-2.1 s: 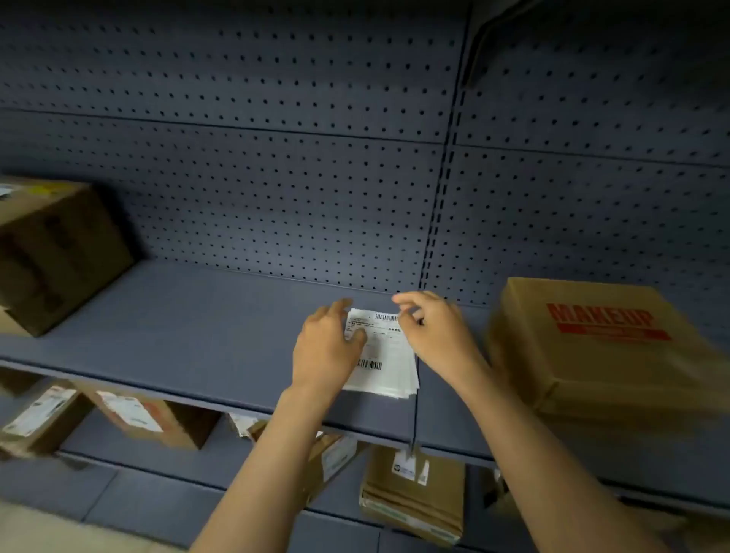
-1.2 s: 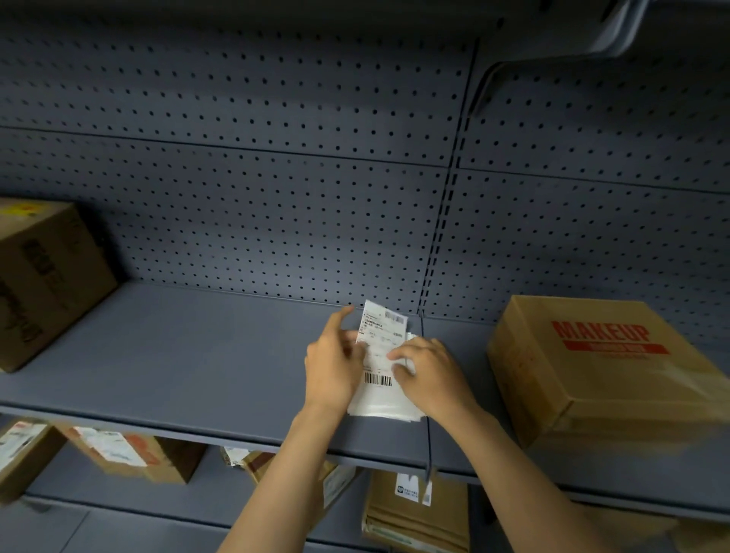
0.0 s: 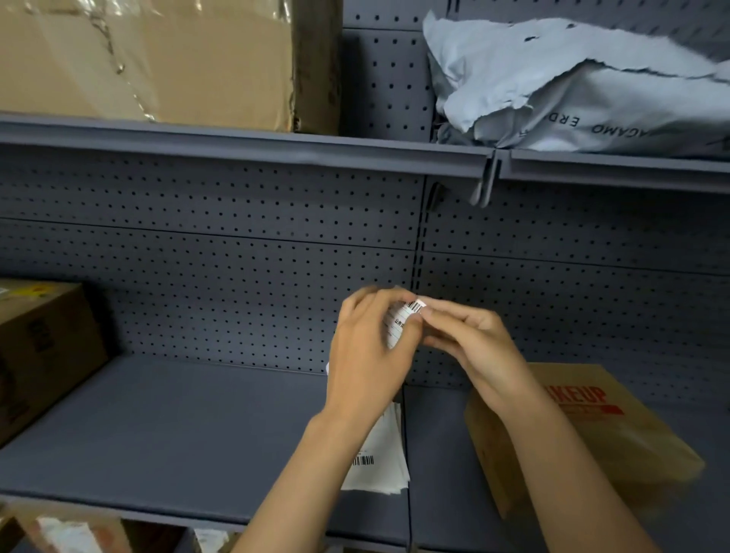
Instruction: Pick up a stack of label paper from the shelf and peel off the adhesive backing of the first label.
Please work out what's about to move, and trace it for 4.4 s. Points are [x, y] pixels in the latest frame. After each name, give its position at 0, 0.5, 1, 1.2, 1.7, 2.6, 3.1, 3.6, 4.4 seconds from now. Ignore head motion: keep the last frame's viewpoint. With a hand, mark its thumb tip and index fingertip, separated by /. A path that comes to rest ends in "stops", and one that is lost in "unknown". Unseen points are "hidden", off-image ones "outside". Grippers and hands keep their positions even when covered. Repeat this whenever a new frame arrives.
white printed shipping label: [399, 323] [410, 314] [399, 359] [400, 361] [402, 364] [398, 356] [370, 318] [332, 284] [265, 334]
translucent white label backing sheet: hidden hidden hidden hidden hidden [405, 317] [408, 311] [430, 302] [450, 369]
left hand: [416, 316]/[417, 301] [411, 311]/[420, 304] [413, 309]/[418, 312] [411, 310]/[419, 315] [406, 311]/[422, 309] [365, 306]/[377, 311] [328, 297]/[342, 302] [272, 287]/[287, 288] [249, 298]/[262, 301]
right hand: [426, 310]/[412, 298] [425, 308]/[408, 308] [417, 312]/[405, 314] [417, 312]/[405, 314] [419, 310]/[411, 316] [422, 320]/[418, 329] [454, 320]/[441, 329] [499, 309]/[482, 314] [461, 316]/[449, 329]

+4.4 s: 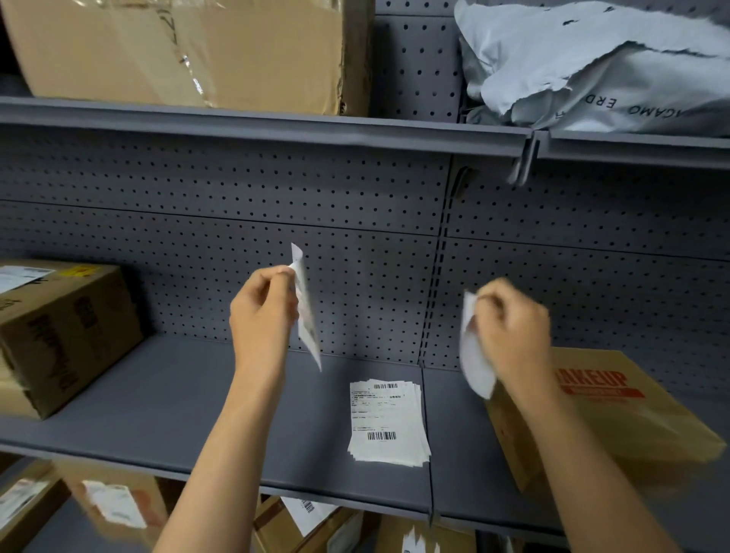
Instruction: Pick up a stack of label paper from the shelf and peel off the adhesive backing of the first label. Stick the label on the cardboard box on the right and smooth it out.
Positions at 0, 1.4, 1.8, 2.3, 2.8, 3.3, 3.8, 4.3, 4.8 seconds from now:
white printed shipping label: [306, 308] [336, 309] [360, 309] [530, 338] [616, 360] [602, 379] [597, 386] [601, 391] [586, 390]
translucent white label backing sheet: [474, 348] [379, 422] stops
left hand: [286, 277]/[299, 279] [320, 304]/[333, 306] [330, 292]/[318, 280] [483, 313]/[484, 334] [571, 332]/[572, 348] [554, 351]/[554, 363] [567, 366]/[551, 382] [567, 371]/[552, 373] [564, 372]/[553, 358]
right hand: [487, 297]/[474, 309] [343, 327]/[350, 330] [401, 303]/[402, 312] [574, 308]/[567, 324] [642, 334]/[636, 343] [626, 357]/[626, 374] [615, 367]/[618, 380] [624, 371]/[627, 372] [597, 372]/[579, 364]

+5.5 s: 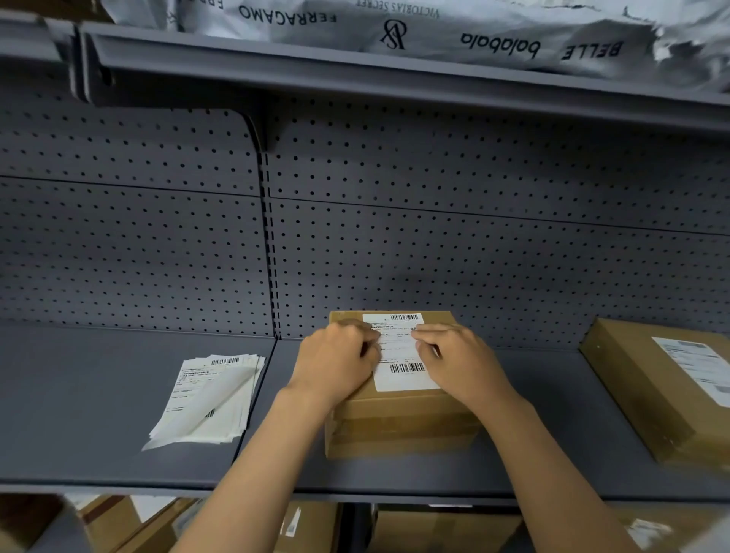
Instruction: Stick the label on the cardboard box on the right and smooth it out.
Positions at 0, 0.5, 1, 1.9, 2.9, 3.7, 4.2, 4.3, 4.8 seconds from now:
left hand: [378, 341]/[380, 330] [385, 347]/[384, 341] [394, 352]/[388, 361] [379, 351]/[357, 318] [396, 365]/[376, 321] [399, 374]/[380, 328] [303, 338]/[302, 288] [271, 326]/[272, 281] [177, 357]/[188, 339]
right hand: [423, 338]/[411, 329] [416, 347]/[404, 337] [404, 355]/[393, 347] [433, 349]/[437, 334] [403, 361]/[407, 337] [414, 370]/[426, 343] [408, 331]/[417, 303] [372, 320]/[376, 293] [216, 332]/[213, 317]

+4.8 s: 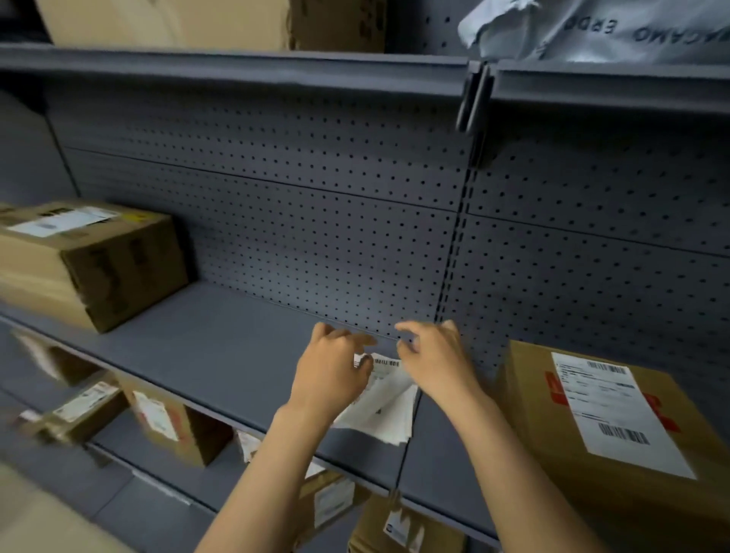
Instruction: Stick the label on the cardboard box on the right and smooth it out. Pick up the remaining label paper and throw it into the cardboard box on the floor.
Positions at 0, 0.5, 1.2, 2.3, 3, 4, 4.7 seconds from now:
translucent white label backing sheet: [374, 399] [381, 420] [363, 357] outside outside outside outside
left hand: [367, 353]/[374, 338] [379, 384]/[370, 398] [332, 350]/[312, 314] outside outside outside outside
right hand: [402, 337]/[397, 322] [395, 372]/[418, 397] [383, 345]/[376, 338] outside outside outside outside

